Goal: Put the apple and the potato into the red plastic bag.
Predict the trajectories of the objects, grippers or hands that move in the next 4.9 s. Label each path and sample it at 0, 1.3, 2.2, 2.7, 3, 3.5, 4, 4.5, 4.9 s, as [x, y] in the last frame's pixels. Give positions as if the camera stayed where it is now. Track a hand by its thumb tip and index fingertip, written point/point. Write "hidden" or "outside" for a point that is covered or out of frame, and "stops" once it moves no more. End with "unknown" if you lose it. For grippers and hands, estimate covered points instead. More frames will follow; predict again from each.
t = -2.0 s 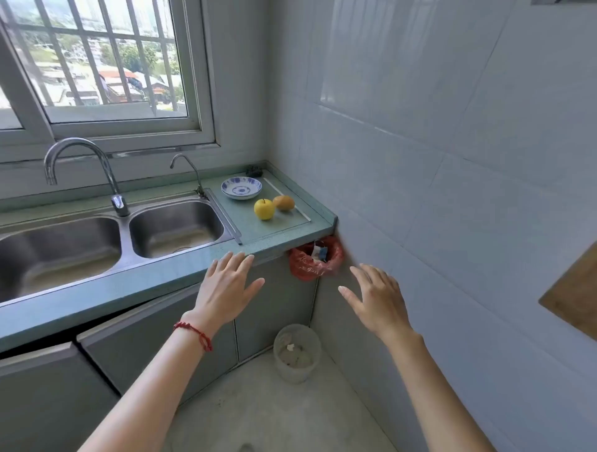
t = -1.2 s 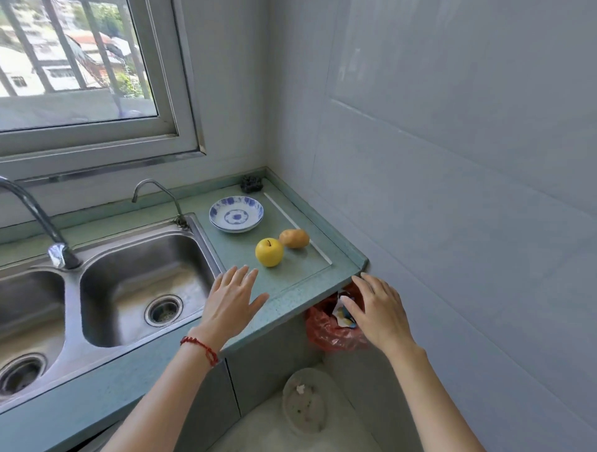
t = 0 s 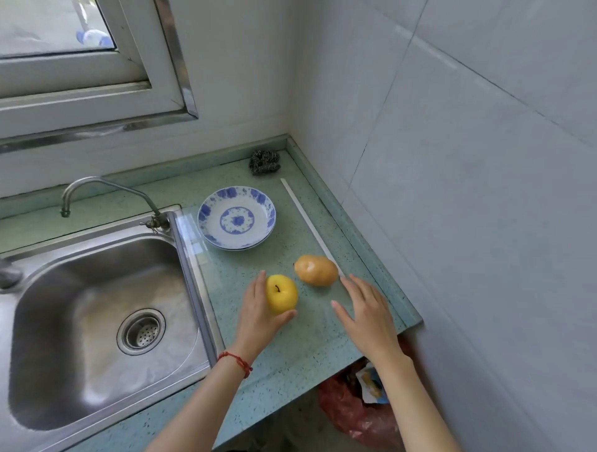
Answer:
yellow apple: [281, 294] [232, 308] outside outside hidden hidden hidden hidden hidden
tan potato: [315, 270] [300, 283] [183, 426] outside outside hidden hidden hidden hidden
left hand: [296, 310]/[263, 269] [251, 320]/[218, 290] outside outside unknown
right hand: [333, 300]/[342, 274] [291, 289]/[304, 269] [177, 451]/[176, 408] outside unknown

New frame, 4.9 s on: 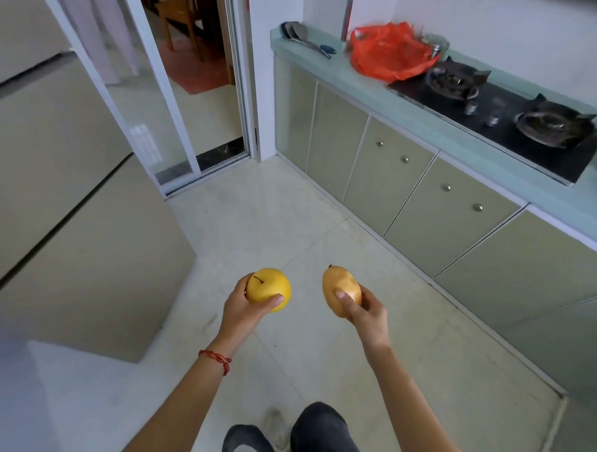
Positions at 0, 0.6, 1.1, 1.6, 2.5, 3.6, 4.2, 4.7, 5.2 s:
yellow apple: [269, 289] [280, 182] [266, 124] [270, 91] [320, 57] [371, 41] [390, 50] [398, 53] [397, 52]
tan potato: [341, 291] [333, 173] [309, 125] [305, 92] [345, 75] [394, 52] [407, 52] stops
left hand: [283, 296]/[265, 273] [290, 179]/[273, 171] [275, 121]/[260, 116] [277, 87]/[266, 85] [323, 52]/[323, 58] [376, 35]/[373, 42] [395, 48]/[391, 46] [401, 51]/[397, 51] [400, 50]/[395, 48]
right hand: [337, 292]/[345, 284] [328, 172]/[334, 168] [305, 120]/[309, 123] [302, 88]/[306, 89] [344, 72]/[347, 74] [392, 46]/[397, 53] [404, 46]/[415, 53] [406, 51]/[420, 57] [407, 50]/[420, 58]

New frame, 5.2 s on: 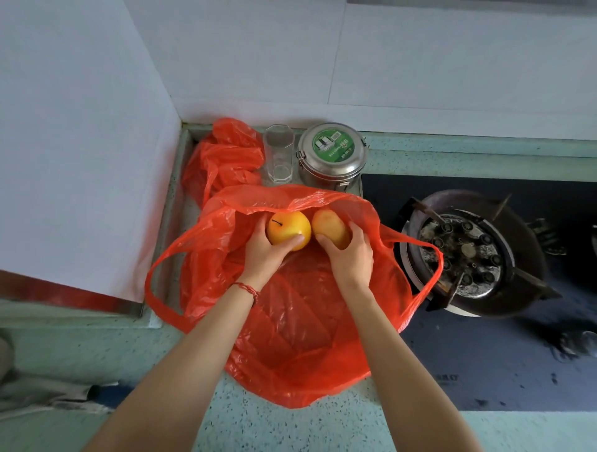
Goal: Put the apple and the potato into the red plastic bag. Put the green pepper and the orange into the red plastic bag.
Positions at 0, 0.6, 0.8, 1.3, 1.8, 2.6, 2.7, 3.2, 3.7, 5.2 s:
yellow apple: [288, 230] [276, 249] [276, 249] [276, 249] [276, 249] hidden hidden hidden hidden hidden
left hand: [303, 238]/[271, 215] [293, 270]/[268, 236] [298, 292]/[283, 257] [367, 341]/[357, 293] outside/[539, 422] outside outside outside outside outside
right hand: [321, 232]/[352, 219] [329, 270]/[354, 247] [337, 292]/[361, 268] [419, 359]/[451, 339] outside outside outside outside outside outside

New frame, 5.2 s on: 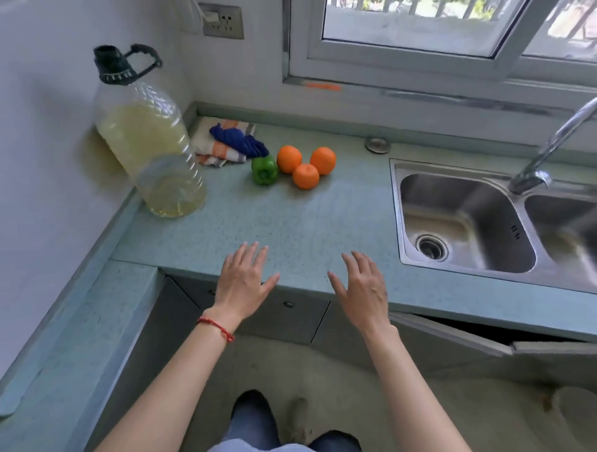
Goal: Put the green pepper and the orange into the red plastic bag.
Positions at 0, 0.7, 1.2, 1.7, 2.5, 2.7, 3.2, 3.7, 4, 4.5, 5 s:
green bell pepper: [265, 170] [265, 170] [264, 165] [264, 168] [257, 182] [256, 191] [217, 237] [112, 363] outside outside outside
orange: [306, 176] [306, 176] [305, 174] [306, 175] [307, 184] [307, 186] [268, 208] [172, 287] [89, 379] outside outside
left hand: [278, 270]/[264, 241] [270, 180]/[259, 166] [273, 163]/[248, 156] [273, 162]/[259, 162] [264, 176]/[255, 177] [264, 185]/[253, 186] [224, 231]/[212, 232] [120, 349]/[102, 361] outside outside outside
right hand: [331, 274]/[346, 261] [306, 196]/[319, 185] [294, 172]/[322, 166] [294, 172]/[318, 170] [296, 184]/[316, 177] [298, 189]/[313, 178] [262, 215]/[272, 195] [170, 303]/[169, 266] [85, 406]/[78, 353] outside outside

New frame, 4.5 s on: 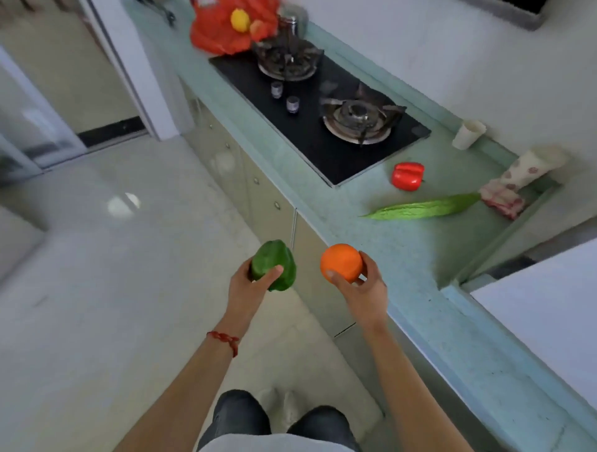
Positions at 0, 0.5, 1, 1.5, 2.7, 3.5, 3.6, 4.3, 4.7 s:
green bell pepper: [273, 265] [150, 290] [70, 259] [60, 179] [25, 58] [82, 21] [95, 20] [143, 15] [163, 12]
orange: [341, 264] [224, 257] [147, 224] [117, 151] [75, 50] [117, 22] [126, 23] [155, 27] [178, 24]
left hand: [280, 266]/[268, 255] [156, 288]/[140, 284] [73, 255]/[60, 255] [63, 174]/[51, 176] [24, 52]/[19, 56] [82, 15]/[79, 17] [94, 15]/[93, 17] [140, 11]/[145, 13] [162, 8]/[164, 7]
right hand: [328, 271]/[358, 249] [213, 270]/[232, 238] [134, 233]/[159, 206] [107, 157]/[128, 139] [65, 50]/[87, 46] [108, 21]/[128, 20] [116, 21]/[138, 22] [147, 23]/[169, 29] [169, 20]/[191, 27]

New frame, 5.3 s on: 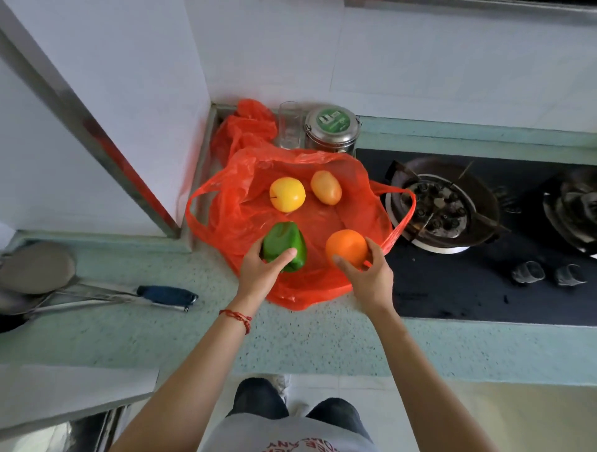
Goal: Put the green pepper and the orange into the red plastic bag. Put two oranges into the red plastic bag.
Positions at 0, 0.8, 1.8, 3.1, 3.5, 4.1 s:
green bell pepper: [285, 246] [300, 218] [303, 220] [303, 220] hidden hidden
orange: [346, 249] [339, 218] [335, 221] [335, 221] [335, 221] hidden
left hand: [293, 248]/[283, 236] [314, 216]/[297, 213] [309, 219]/[283, 211] [481, 374]/[466, 335] outside/[582, 445] outside
right hand: [335, 254]/[366, 234] [327, 216]/[354, 204] [332, 218]/[358, 205] [554, 437]/[583, 441] outside outside

